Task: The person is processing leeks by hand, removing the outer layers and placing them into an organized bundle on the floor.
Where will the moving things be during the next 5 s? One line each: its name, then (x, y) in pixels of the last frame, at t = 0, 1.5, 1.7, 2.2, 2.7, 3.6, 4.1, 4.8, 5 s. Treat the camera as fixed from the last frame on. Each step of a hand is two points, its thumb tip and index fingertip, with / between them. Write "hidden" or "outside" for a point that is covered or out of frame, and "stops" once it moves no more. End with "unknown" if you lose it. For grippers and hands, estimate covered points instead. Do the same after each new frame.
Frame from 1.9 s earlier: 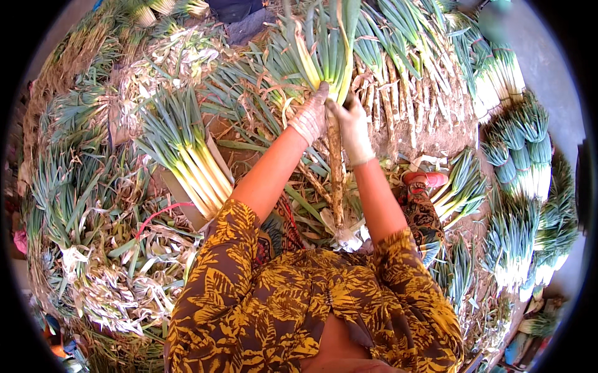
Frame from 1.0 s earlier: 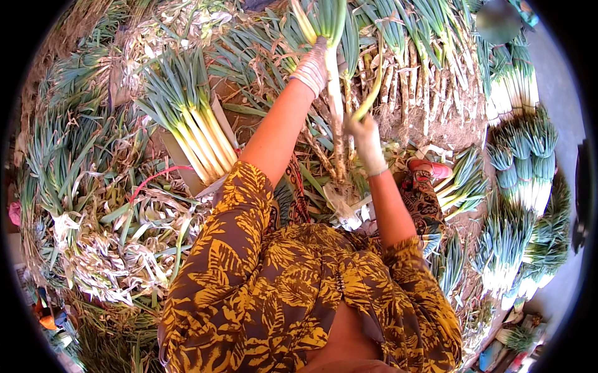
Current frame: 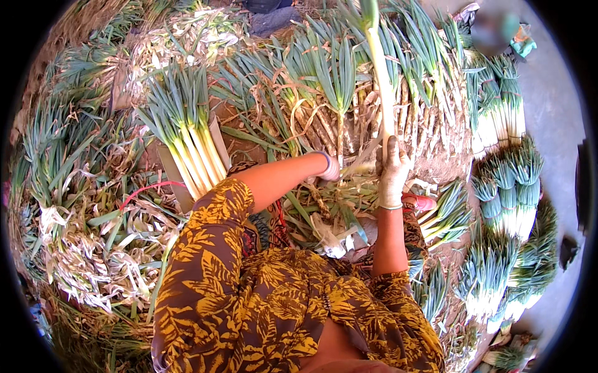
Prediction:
leek: (378, 58) (304, 98) (310, 100) (313, 88) (297, 88) (214, 73) (200, 125) (210, 133) (210, 135)
left hand: (332, 176)/(327, 176) (290, 61)/(304, 67) (298, 61)/(310, 67) (312, 67)/(317, 74) (294, 64)/(300, 71) (207, 44)/(210, 46) (209, 130)/(206, 130) (220, 149)/(209, 149) (221, 151)/(210, 151)
right hand: (392, 137)/(382, 146) (331, 204)/(333, 205) (344, 223)/(347, 221) (353, 164)/(332, 164) (338, 188)/(332, 196) (355, 228)/(351, 236) (334, 231)/(333, 234) (326, 234)/(326, 236) (327, 234)/(326, 237)

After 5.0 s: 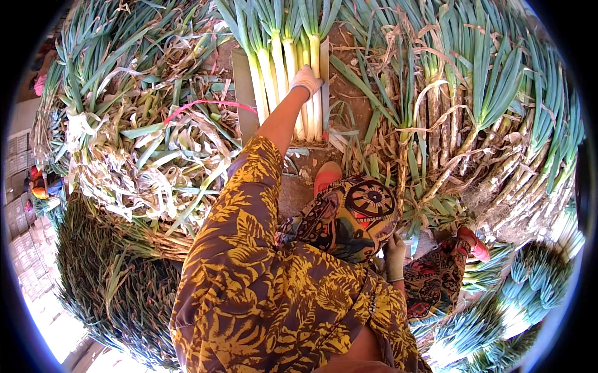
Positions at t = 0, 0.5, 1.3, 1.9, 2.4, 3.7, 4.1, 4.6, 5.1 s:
leek: (315, 56) (305, 64) hidden hidden hidden hidden hidden hidden hidden
leek: (475, 134) (475, 134) (490, 139) (518, 168) (484, 165) (513, 144) (478, 101) outside (258, 62)
left hand: (322, 80)/(307, 74) (314, 79)/(300, 72) (486, 93)/(482, 91) (519, 155)/(511, 156) (520, 150)/(519, 152) (524, 138)/(516, 143) (488, 71)/(493, 86) outside (260, 69)/(260, 68)
right hand: (390, 233)/(386, 231) (393, 233)/(400, 228) (443, 220)/(447, 214) (443, 249)/(442, 245) (503, 184)/(506, 179) (482, 219)/(467, 207) (433, 240)/(421, 236) (398, 238)/(394, 235) (387, 236)/(384, 235)

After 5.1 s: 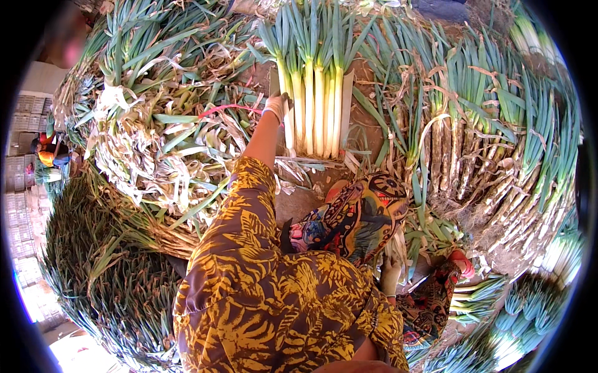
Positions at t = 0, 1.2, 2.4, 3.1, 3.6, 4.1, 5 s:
leek: (284, 84) (328, 60) (317, 84) hidden hidden hidden hidden
leek: (412, 163) (412, 163) (409, 171) (471, 162) (491, 173) (528, 182) (470, 145)
left hand: (285, 90)/(285, 90) (328, 57)/(330, 60) (339, 107)/(332, 112) (482, 136)/(471, 141) (498, 158)/(495, 161) (473, 172)/(469, 170) (508, 131)/(503, 145)
right hand: (387, 256)/(384, 256) (381, 256)/(378, 257) (394, 234)/(403, 228) (439, 232)/(443, 225) (444, 244)/(449, 234) (473, 241)/(477, 238) (458, 221)/(464, 216)

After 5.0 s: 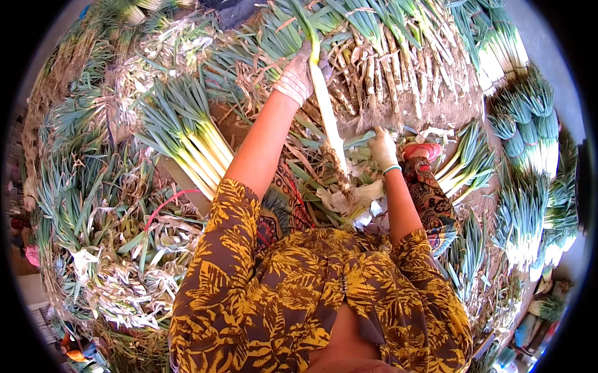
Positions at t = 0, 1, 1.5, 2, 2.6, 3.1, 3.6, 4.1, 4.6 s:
leek: (318, 76) (294, 70) (309, 76) (307, 58) (316, 57) (314, 57) (308, 57) (273, 41) (186, 126)
left hand: (309, 38)/(320, 49) (277, 38)/(284, 45) (279, 29)/(307, 42) (296, 38)/(314, 50) (309, 41)/(324, 43) (307, 39)/(317, 38) (310, 45)/(310, 45) (269, 30)/(270, 26) (195, 127)/(192, 129)
right hand: (369, 132)/(373, 124) (347, 132)/(355, 123) (317, 124)/(317, 128) (320, 120)/(328, 118) (337, 111)/(323, 115) (336, 146)/(330, 139) (343, 118)/(338, 120) (347, 140)/(349, 144) (355, 190)/(357, 192)

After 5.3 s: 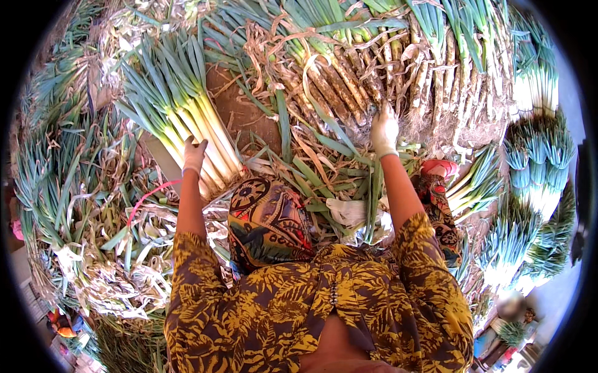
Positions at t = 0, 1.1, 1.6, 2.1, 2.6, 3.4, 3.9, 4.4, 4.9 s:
leek: (360, 63) (445, 90) (391, 119) (363, 88) (339, 77) (378, 108) (389, 119) (367, 100) (326, 62)
left hand: (206, 141)/(193, 137) (422, 129)/(412, 131) (407, 70)/(405, 64) (367, 35)/(368, 36) (336, 11)/(356, 27) (388, 40)/(405, 64) (395, 47)/(418, 69) (366, 19)/(392, 34) (301, 18)/(312, 11)
right hand: (377, 117)/(383, 105) (410, 194)/(408, 183) (388, 154)/(393, 143) (382, 125)/(390, 106) (362, 207)/(365, 200) (382, 135)/(369, 119) (360, 145)/(344, 141) (340, 199)/(348, 197) (353, 203)/(352, 196)

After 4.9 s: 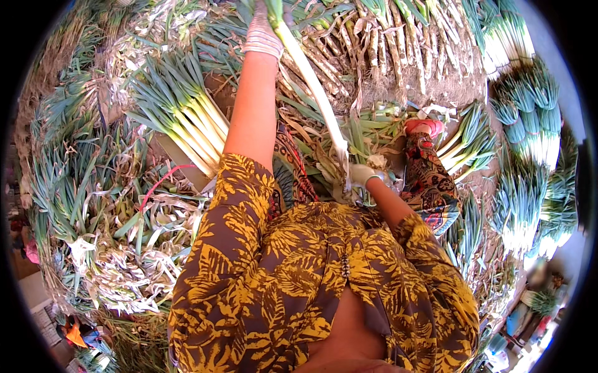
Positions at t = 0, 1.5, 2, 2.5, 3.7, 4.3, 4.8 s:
leek: (292, 47) (176, 79) (189, 126) (183, 129) hidden hidden hidden
leek: hidden hidden hidden (305, 51) (360, 65) (308, 36) (313, 27)
left hand: (265, 17)/(272, 12) (162, 55)/(163, 55) (210, 134)/(199, 140) (206, 139)/(193, 143) (361, 48)/(362, 49) (307, 17)/(310, 19) (307, 28)/(306, 24)
right hand: (348, 174)/(347, 169) (346, 177)/(347, 180) (345, 183)/(349, 185) (341, 94)/(349, 86) (359, 59)/(365, 54) (343, 159)/(348, 160) (360, 127)/(353, 124)

